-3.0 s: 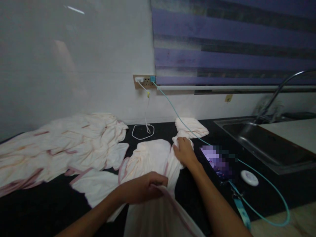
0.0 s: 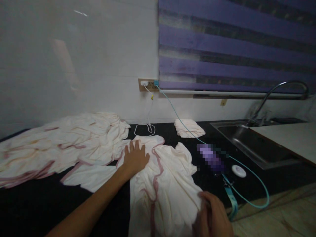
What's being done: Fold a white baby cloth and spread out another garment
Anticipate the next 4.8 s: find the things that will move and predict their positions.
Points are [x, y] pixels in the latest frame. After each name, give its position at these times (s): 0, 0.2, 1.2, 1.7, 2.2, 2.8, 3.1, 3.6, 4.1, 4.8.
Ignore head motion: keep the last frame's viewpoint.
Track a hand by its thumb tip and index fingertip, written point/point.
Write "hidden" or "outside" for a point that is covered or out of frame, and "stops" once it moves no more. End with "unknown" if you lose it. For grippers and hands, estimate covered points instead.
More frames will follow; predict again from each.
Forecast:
white shirt with pink trim: [159, 188] [158, 189] [163, 194] [148, 211] outside outside outside outside hidden hidden
left hand: [146, 154]/[144, 146] [151, 152]/[155, 139] [138, 147]/[141, 145] unknown
right hand: [200, 201]/[196, 191] [192, 179]/[191, 167] [205, 170]/[201, 166] [207, 183]/[200, 182] [157, 209]/[154, 190] [206, 157]/[188, 143] [210, 154]/[202, 155] [254, 199]/[232, 169] unknown

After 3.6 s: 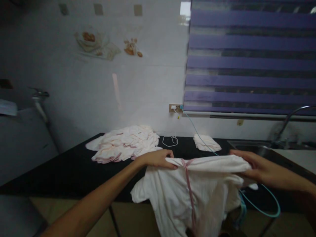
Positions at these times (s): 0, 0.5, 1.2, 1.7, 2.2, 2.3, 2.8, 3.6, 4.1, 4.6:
white shirt with pink trim: [192, 197] [182, 202] [175, 192] [200, 189] [182, 185] [178, 189] [183, 190] [180, 194] [181, 187] [181, 186]
left hand: [176, 170]/[170, 165] [181, 158]/[173, 150] [155, 143]/[140, 133] [146, 124]/[141, 125] [162, 127]/[161, 125] [165, 135]/[165, 132] [179, 179]/[173, 168] [185, 174]/[180, 163] [186, 163]/[183, 153] [179, 154]/[178, 149]
right hand: [234, 171]/[228, 161] [223, 208]/[208, 188] [218, 155]/[209, 151] unknown

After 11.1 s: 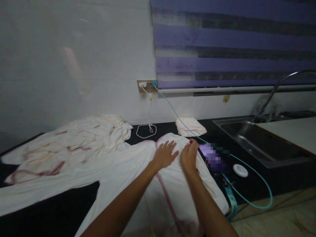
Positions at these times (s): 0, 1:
right hand: [187, 146]/[187, 140] [194, 159]/[195, 156]

